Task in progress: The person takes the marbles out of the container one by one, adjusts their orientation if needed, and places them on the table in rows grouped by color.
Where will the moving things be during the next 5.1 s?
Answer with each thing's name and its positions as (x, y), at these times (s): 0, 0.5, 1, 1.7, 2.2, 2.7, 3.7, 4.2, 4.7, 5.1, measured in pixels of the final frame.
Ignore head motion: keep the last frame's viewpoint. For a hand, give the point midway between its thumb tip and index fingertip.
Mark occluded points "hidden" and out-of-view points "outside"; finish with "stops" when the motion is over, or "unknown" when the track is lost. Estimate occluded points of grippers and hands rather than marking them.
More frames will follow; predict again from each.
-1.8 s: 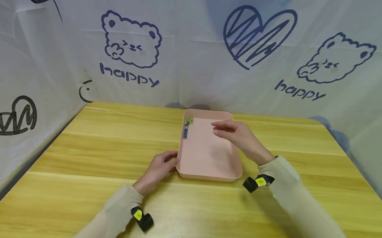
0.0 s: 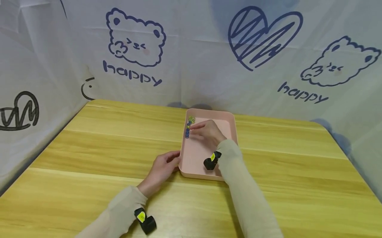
blue-green glass marble: (187, 136) (187, 136) (187, 136) (187, 136) (187, 135) (188, 128) (194, 119) (195, 116) (201, 118) (205, 121)
right hand: (189, 130) (187, 133) (186, 135) (186, 135) (185, 136) (188, 129) (192, 120) (193, 117) (199, 118) (203, 121)

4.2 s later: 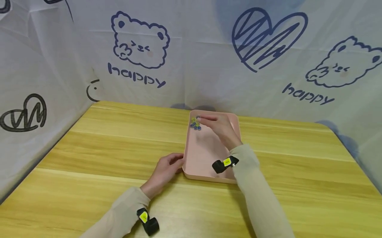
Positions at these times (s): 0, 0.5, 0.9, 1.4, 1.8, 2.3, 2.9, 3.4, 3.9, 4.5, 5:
blue-green glass marble: (198, 118) (205, 119) (209, 123) (215, 126) (209, 130) (209, 137) (202, 149) (195, 161) (190, 177) (187, 188) (185, 189)
right hand: (196, 118) (202, 119) (207, 122) (212, 126) (207, 130) (206, 136) (200, 148) (194, 160) (189, 175) (184, 184) (183, 185)

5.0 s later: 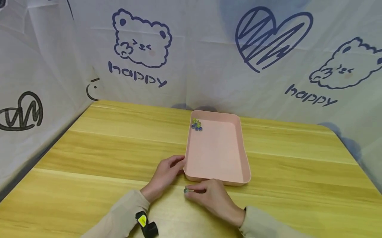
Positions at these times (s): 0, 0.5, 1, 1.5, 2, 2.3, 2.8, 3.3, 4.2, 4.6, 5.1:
right hand: (184, 187) (183, 187) (182, 189) (184, 190) (184, 190) (184, 190) (186, 190) (192, 192) (204, 143) (206, 125) (208, 116)

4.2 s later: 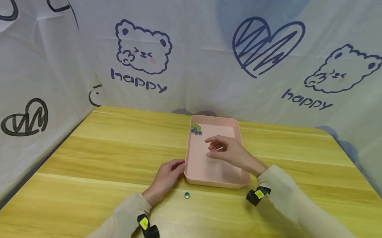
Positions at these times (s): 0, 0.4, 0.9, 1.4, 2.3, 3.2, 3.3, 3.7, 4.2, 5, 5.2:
right hand: (204, 146) (206, 129) (207, 120) (203, 123) (200, 130) stops

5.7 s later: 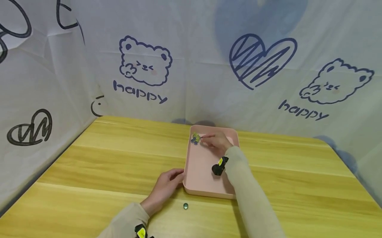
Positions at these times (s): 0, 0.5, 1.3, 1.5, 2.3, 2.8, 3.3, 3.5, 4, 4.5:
blue glass marble: (201, 139) (199, 133) (201, 134) (203, 135) (206, 142) (207, 147) (212, 146) (214, 151) (219, 159) (214, 165)
right hand: (200, 138) (197, 133) (199, 132) (200, 134) (204, 141) (204, 145) (209, 145) (210, 150) (216, 157) (211, 163)

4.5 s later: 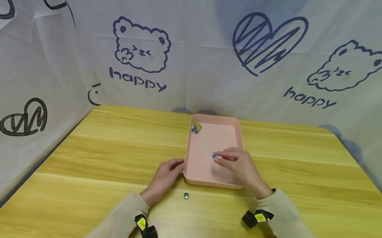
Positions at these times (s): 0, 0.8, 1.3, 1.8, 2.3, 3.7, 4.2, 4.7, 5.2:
blue glass marble: (215, 157) (203, 171) (200, 182) (198, 197) stops
right hand: (212, 155) (202, 167) (197, 179) (196, 192) (195, 192) (195, 193) (195, 192) (194, 190) (196, 193)

